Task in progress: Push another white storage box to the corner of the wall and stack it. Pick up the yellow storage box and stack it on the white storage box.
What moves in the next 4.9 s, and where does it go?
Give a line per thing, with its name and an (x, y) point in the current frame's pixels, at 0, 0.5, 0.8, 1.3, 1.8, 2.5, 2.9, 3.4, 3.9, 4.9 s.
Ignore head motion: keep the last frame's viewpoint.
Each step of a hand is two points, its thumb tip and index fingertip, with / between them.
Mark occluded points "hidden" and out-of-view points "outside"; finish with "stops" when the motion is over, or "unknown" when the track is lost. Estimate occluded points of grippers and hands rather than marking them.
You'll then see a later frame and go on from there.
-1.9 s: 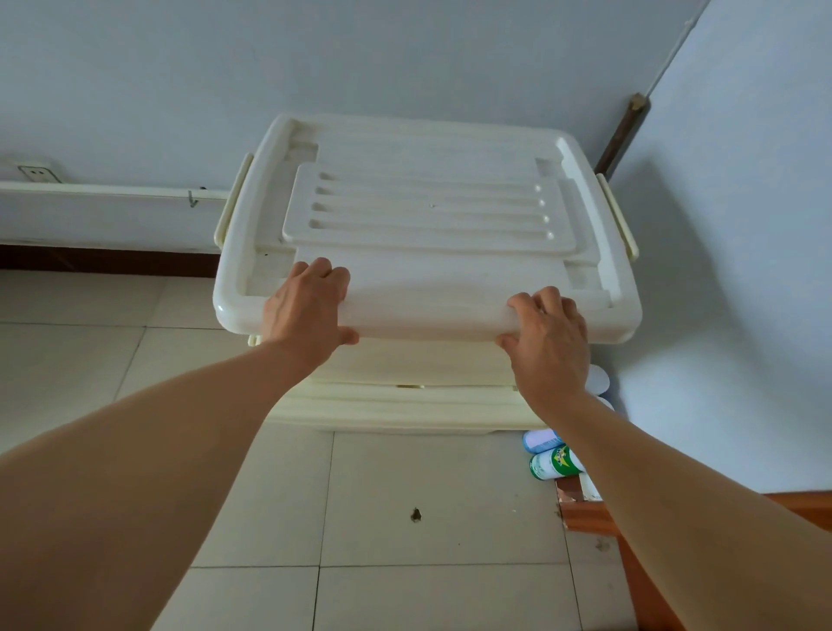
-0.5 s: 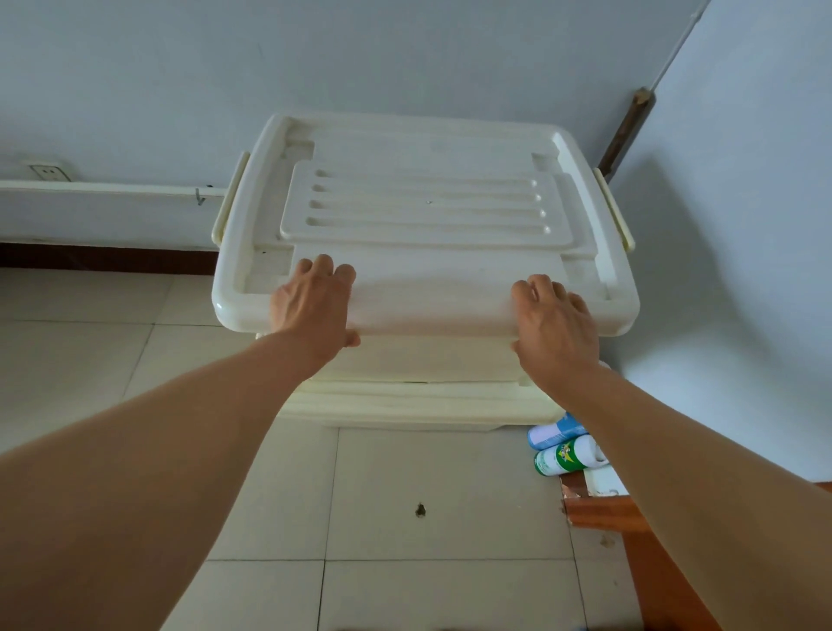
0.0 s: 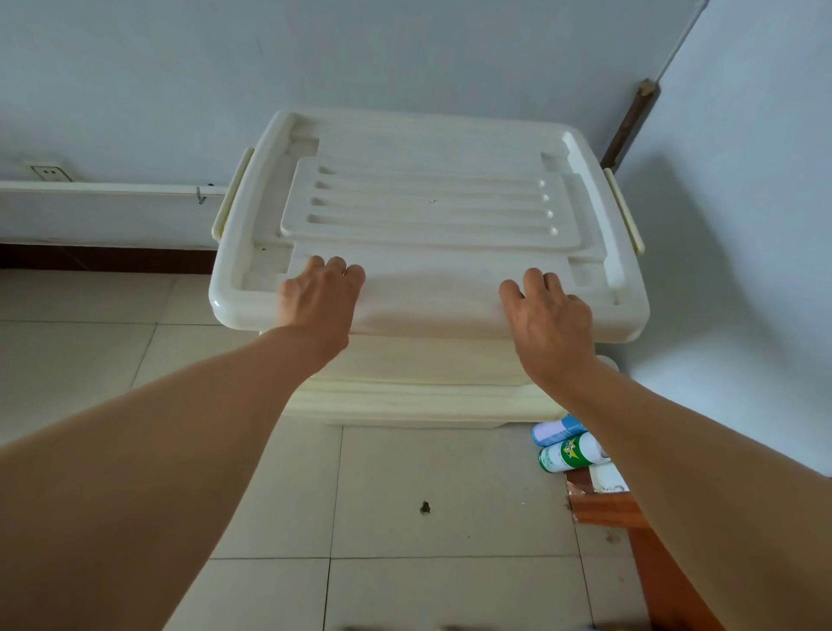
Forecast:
left hand: (330, 326)/(340, 282) (335, 325)/(350, 284) (337, 324)/(350, 282) (393, 323)/(361, 280) (392, 323)/(361, 280) (400, 327)/(362, 279) (419, 381)/(380, 287) (511, 576)/(511, 453) outside outside
right hand: (561, 352)/(526, 324) (568, 366)/(539, 320) (559, 345)/(536, 309) (487, 349)/(504, 320) (488, 357)/(501, 327) (472, 342)/(492, 285) (488, 366)/(511, 274) (565, 575)/(619, 483) outside outside

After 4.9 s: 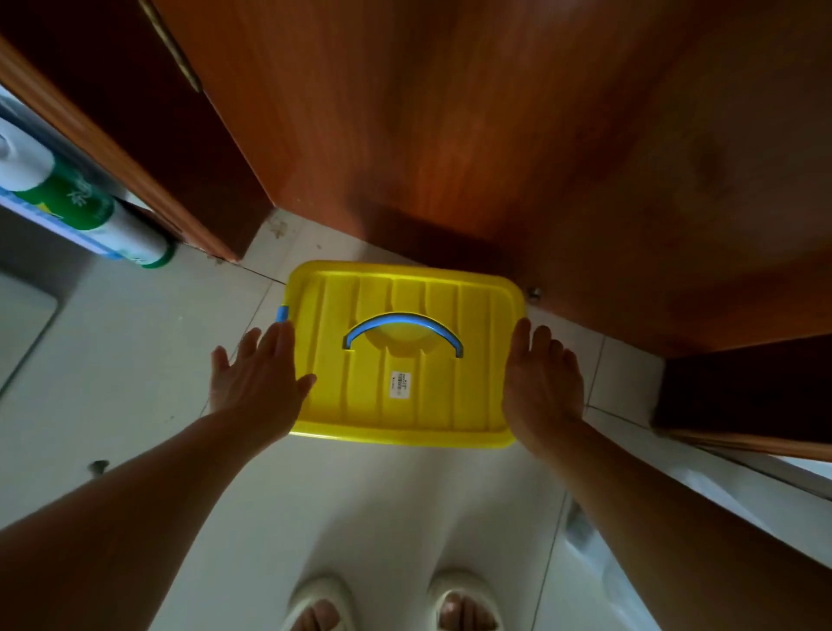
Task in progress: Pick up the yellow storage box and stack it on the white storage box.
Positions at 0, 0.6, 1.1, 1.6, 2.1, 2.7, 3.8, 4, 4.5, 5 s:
yellow-lidded storage box with blue handle: (403, 354) (403, 358) (375, 363) (160, 299) hidden hidden hidden hidden hidden hidden
left hand: (314, 369)/(285, 316) (282, 346)/(277, 309) (194, 361)/(195, 316) unknown
right hand: (517, 377)/(533, 332) (504, 344)/(531, 298) (482, 337)/(510, 274) (448, 11)/outside unknown

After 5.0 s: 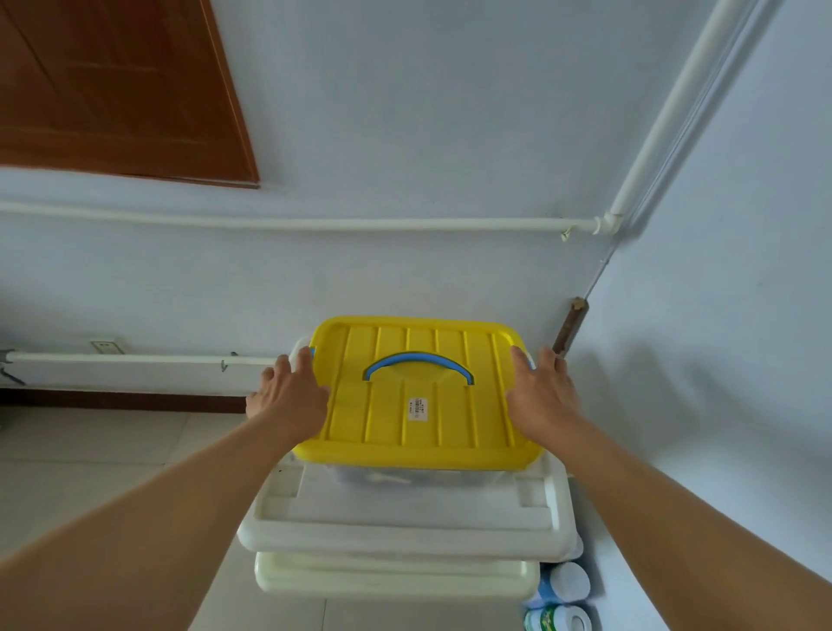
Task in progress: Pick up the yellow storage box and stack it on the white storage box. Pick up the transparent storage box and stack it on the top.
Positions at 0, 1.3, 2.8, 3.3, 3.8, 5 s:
yellow-lidded storage box with blue handle: (417, 394) (420, 418) stops
left hand: (325, 379)/(305, 343) outside unknown

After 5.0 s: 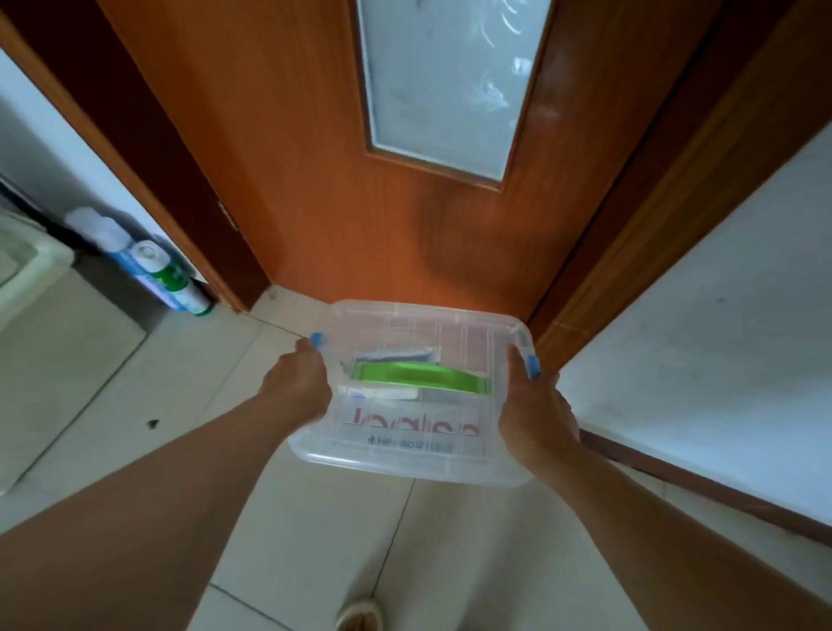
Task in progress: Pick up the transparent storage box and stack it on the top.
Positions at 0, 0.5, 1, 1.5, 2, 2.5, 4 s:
transparent storage box with green handle: (419, 390) (135, 317) outside hidden hidden outside outside
left hand: (309, 376)/(301, 347) outside outside unknown
right hand: (500, 353)/(510, 355) (282, 258)/(316, 199) outside outside outside outside outside

